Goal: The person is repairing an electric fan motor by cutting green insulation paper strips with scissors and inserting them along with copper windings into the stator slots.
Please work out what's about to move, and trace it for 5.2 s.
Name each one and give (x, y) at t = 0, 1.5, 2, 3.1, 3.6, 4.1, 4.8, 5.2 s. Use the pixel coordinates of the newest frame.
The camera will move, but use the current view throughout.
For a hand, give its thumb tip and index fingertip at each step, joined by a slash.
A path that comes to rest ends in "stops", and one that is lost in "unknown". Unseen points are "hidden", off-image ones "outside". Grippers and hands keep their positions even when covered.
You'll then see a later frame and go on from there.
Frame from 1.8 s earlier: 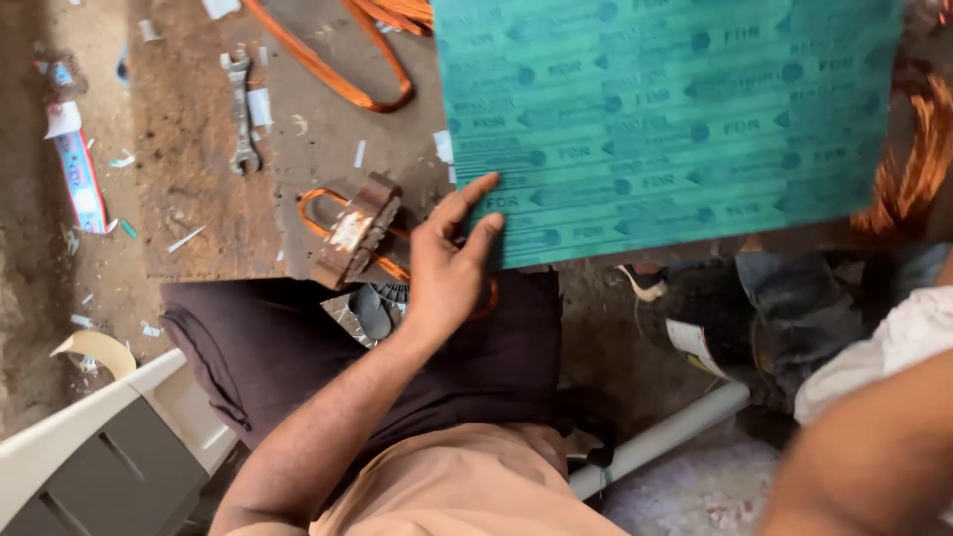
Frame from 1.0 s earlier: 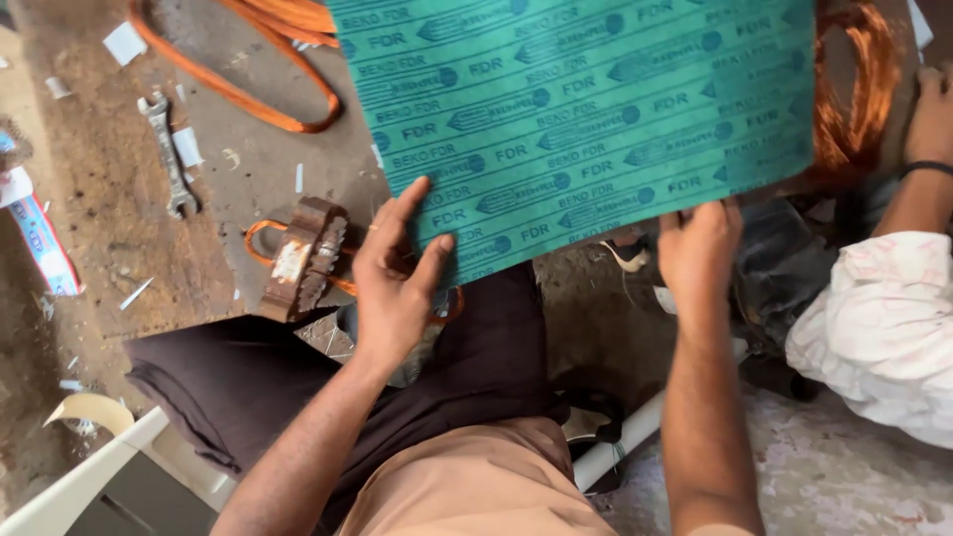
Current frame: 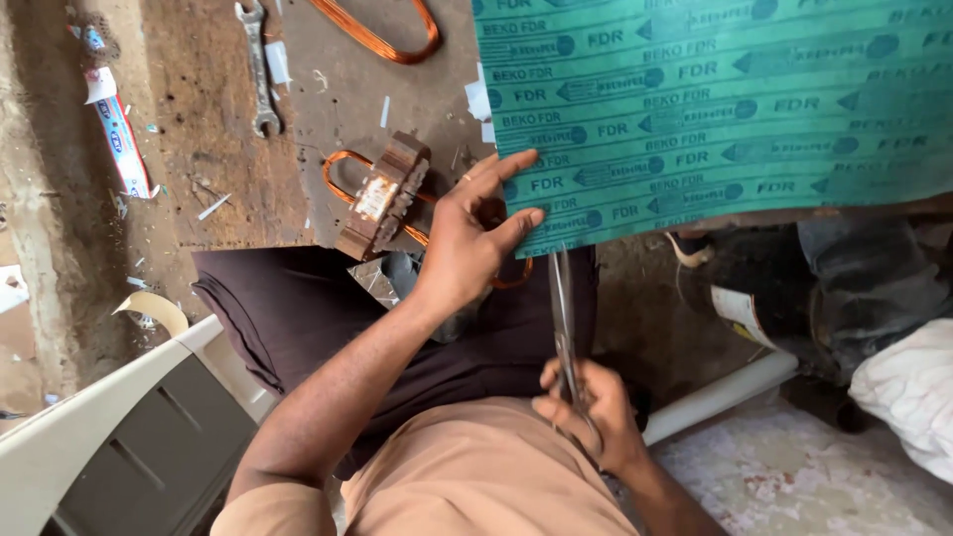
large green insulation paper sheet: (707, 101) (688, 122) (687, 124) (688, 138) (694, 145) (704, 135) (717, 144) (724, 144)
large metal scissors: (566, 350) (558, 315) (563, 315) (571, 319) (556, 277) (550, 253) (556, 245) (556, 229)
left hand: (538, 219)/(535, 157) (551, 235)/(541, 160) (549, 220)/(531, 131) (536, 209)/(508, 114) (541, 227)/(509, 129) (541, 236)/(507, 130) (536, 206)/(505, 101) (544, 222)/(506, 109)
right hand: (543, 401)/(549, 387) (532, 366)/(549, 367) (535, 365)/(551, 368) (544, 368)/(556, 376) (536, 352)/(539, 350) (531, 332)/(536, 335) (529, 326)/(540, 324) (531, 311)/(528, 299)

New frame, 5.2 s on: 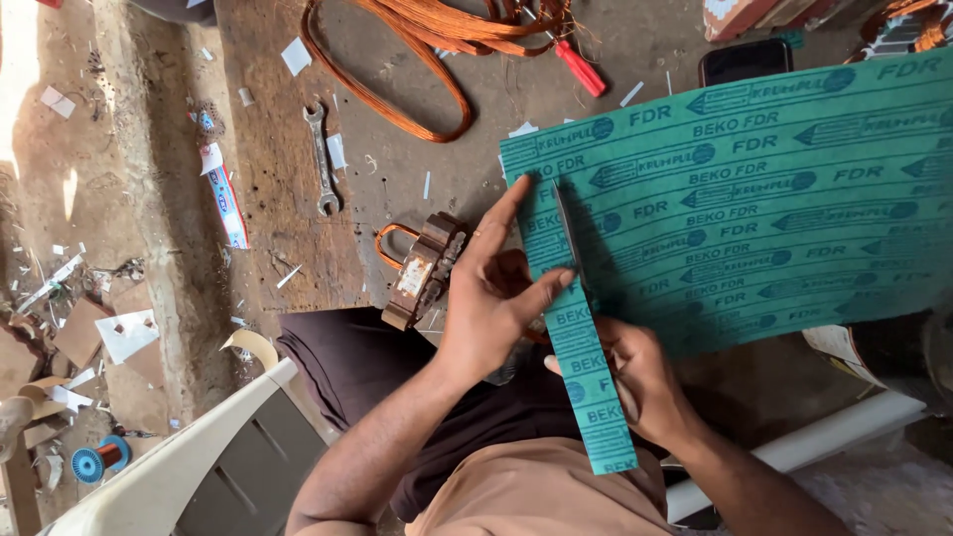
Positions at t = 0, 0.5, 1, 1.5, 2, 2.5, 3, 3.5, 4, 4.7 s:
large green insulation paper sheet: (744, 205) (745, 207) (754, 199) (759, 243) (759, 243) (759, 243) (788, 242) (799, 240) (786, 246) (788, 247)
large metal scissors: (584, 283) (576, 269) (573, 252) (591, 222) (580, 225) (650, 221) (677, 226) (664, 228) (711, 257) (770, 450)
green insulation paper strip: hidden hidden (570, 307) (355, 238) (341, 178) (331, 171) stops
left hand: (567, 283)/(524, 180) (572, 305)/(518, 191) (570, 305)/(518, 180) (336, 282)/(186, 156) (314, 159)/(227, 111) (564, 373)/(558, 361) (586, 342)/(578, 295) (579, 385)/(568, 340) (599, 402)/(592, 390) (591, 375)/(596, 302)
right hand: (562, 366)/(560, 352) (552, 353)/(548, 326) (563, 326)/(551, 304) (558, 285)/(568, 286) (553, 286)/(561, 285) (616, 289)/(613, 281) (656, 299)/(636, 285) (645, 302)/(628, 285) (672, 338)/(650, 307) (692, 523)/(670, 468)

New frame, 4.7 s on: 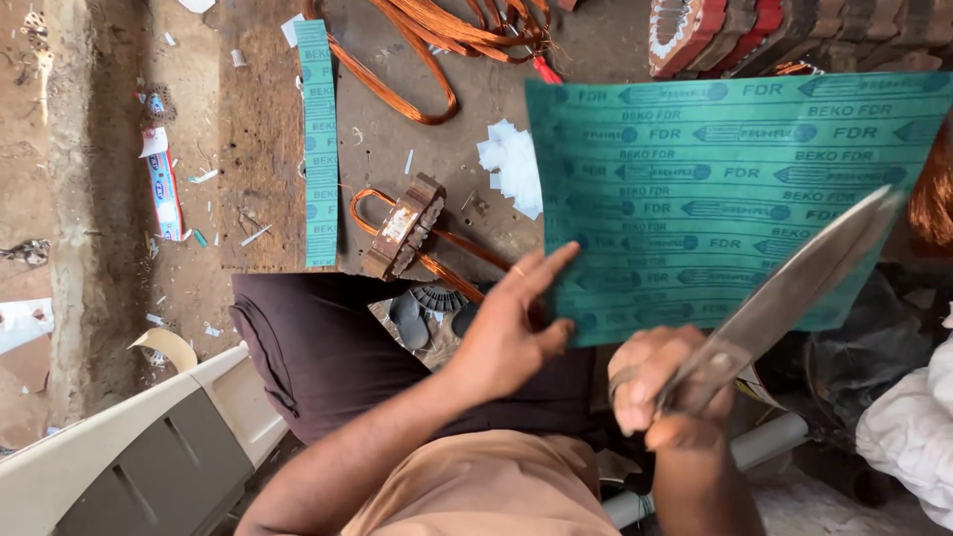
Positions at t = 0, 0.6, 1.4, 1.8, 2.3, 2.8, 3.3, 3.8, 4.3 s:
large green insulation paper sheet: (730, 201) (657, 145) (668, 159) (671, 163) (677, 169) (687, 166) (684, 168) (701, 178) (698, 179)
large metal scissors: (718, 362) (559, 404) (548, 363) (550, 358) (550, 349) (553, 336) (557, 325) (571, 346) (554, 312)
left hand: (565, 324)/(574, 256) (519, 259)/(510, 195) (522, 279)/(513, 205) (527, 286)/(516, 210) (536, 274)/(520, 192) (539, 275)/(511, 187) (543, 276)/(516, 191) (538, 267)/(521, 169) (537, 251)/(508, 169)
right hand: (654, 433)/(636, 390) (543, 454)/(546, 442) (528, 416)/(538, 417) (527, 411)/(541, 414) (529, 406)/(545, 409) (530, 387)/(545, 393) (530, 377)/(545, 380) (548, 391)/(554, 400) (538, 385)/(534, 375)

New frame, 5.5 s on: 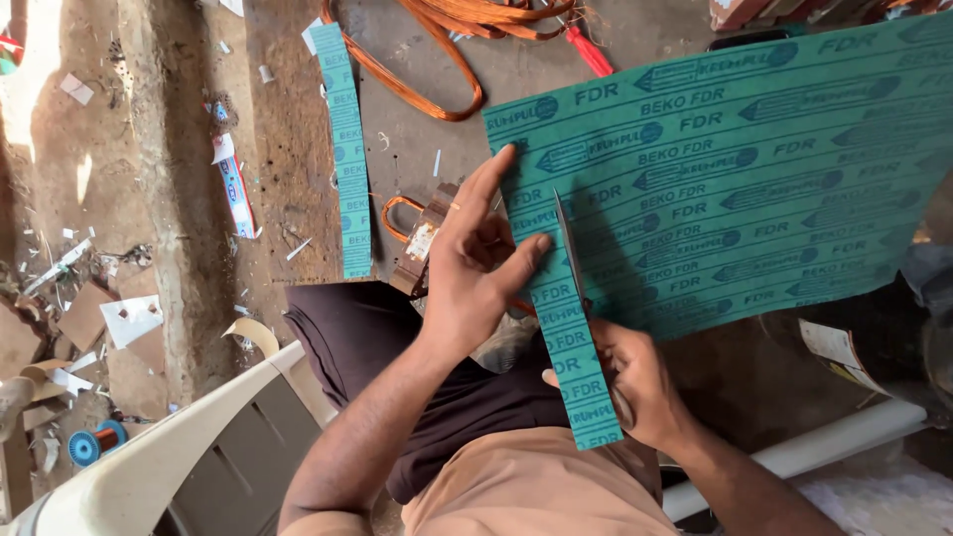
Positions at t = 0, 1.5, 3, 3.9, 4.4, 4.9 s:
large green insulation paper sheet: (730, 186) (749, 203) (740, 231) (684, 145) (709, 140) (706, 145)
large metal scissors: (582, 298) (578, 244) (638, 192) (665, 382) (589, 375) (581, 352)
green insulation paper strip: hidden (563, 309) (336, 160) stops
left hand: (547, 250)/(510, 150) (559, 286)/(524, 176) (576, 351)/(580, 311) (548, 277)/(543, 206) stops
right hand: (554, 378)/(558, 357) (554, 329)/(550, 300) (604, 249)/(603, 253) (614, 456)/(617, 416) (563, 428)/(572, 411) (554, 407)/(569, 395)

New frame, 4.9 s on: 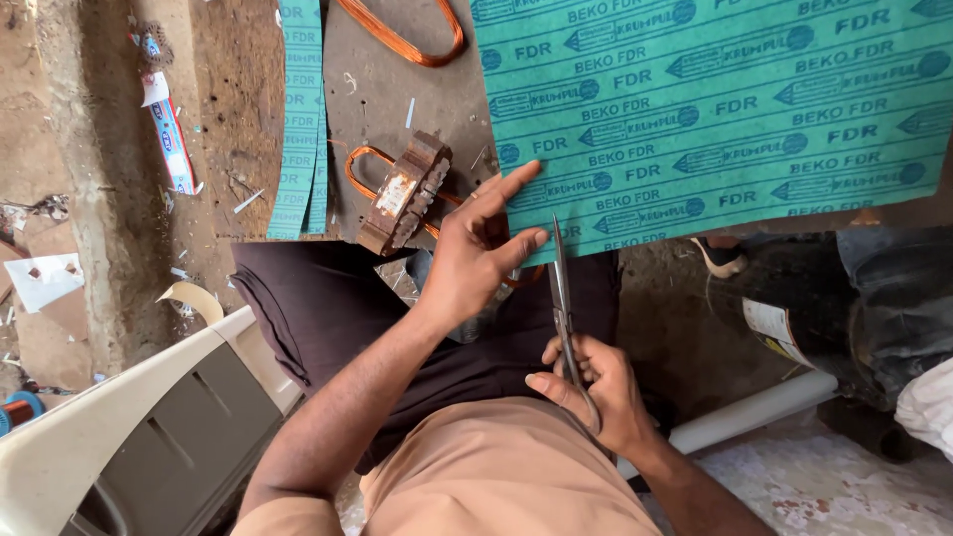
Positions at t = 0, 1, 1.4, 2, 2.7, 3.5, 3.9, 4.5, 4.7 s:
large green insulation paper sheet: (715, 112) (703, 116) (719, 130) (716, 132) (722, 154) (744, 148) (759, 159) (759, 175) (746, 177)
large metal scissors: (564, 325) (569, 304) (573, 310) (575, 285) (581, 286) (585, 280) (587, 255) (585, 245) (582, 254)
left hand: (541, 240)/(537, 167) (552, 254)/(542, 168) (551, 233)/(533, 133) (558, 247)/(539, 147) (557, 240)/(530, 131) (560, 209)/(538, 96) (569, 225)/(540, 106) (573, 255)/(545, 131) (566, 233)/(537, 109)
right hand: (536, 380)/(550, 367) (540, 362)/(558, 367) (545, 360)/(560, 360) (545, 347)/(562, 350) (559, 364)/(560, 360) (550, 351)/(556, 345) (555, 334)/(556, 315) (555, 319)/(555, 299) (549, 330)/(555, 314)

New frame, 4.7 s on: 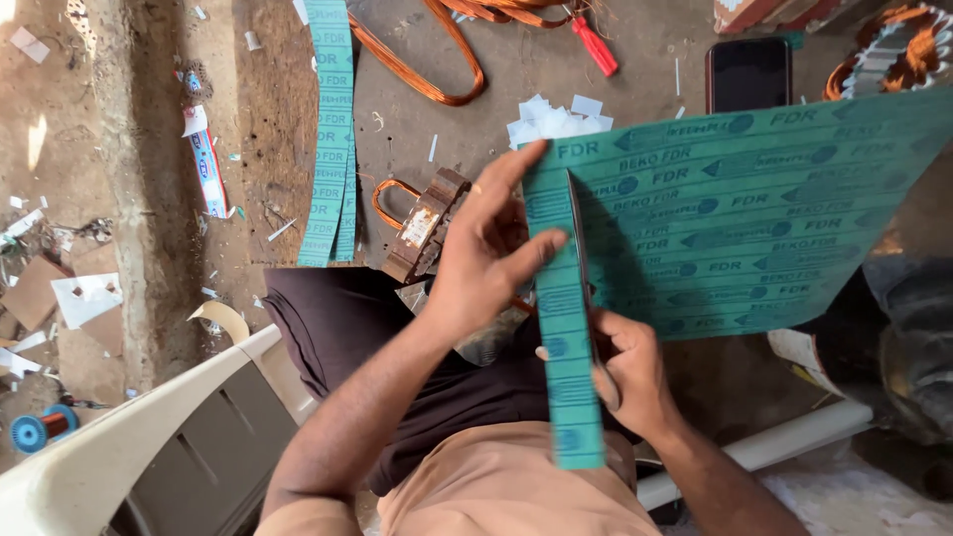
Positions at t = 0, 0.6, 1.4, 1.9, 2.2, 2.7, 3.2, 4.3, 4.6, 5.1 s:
large green insulation paper sheet: (730, 216) (735, 255) hidden hidden (616, 317) stops
large metal scissors: (585, 280) (600, 286) (806, 287) (714, 272) (569, 351) (562, 334) (566, 335) (577, 325) (577, 324) (581, 304)
green insulation paper strip: hidden (579, 341) (705, 289) (536, 132) (495, 128) (492, 121) (502, 126) (516, 169) (522, 170) (531, 201)
left hand: (569, 261)/(541, 147) (583, 295)/(571, 189) (539, 313)/(538, 290) (546, 291)/(545, 234) (532, 264)/(514, 185) (526, 271)/(510, 176) (532, 283)/(517, 189) (538, 294)/(523, 188) (543, 303)/(532, 197) (547, 304)/(535, 193)
right hand: (553, 353)/(559, 337) (555, 365)/(560, 340) (654, 295)/(687, 293) (598, 317)/(618, 299) (529, 403)/(553, 385) (514, 398)/(543, 380) (517, 396)/(547, 375) (520, 393)/(550, 370) (520, 389)/(547, 363) (522, 374)/(542, 336)

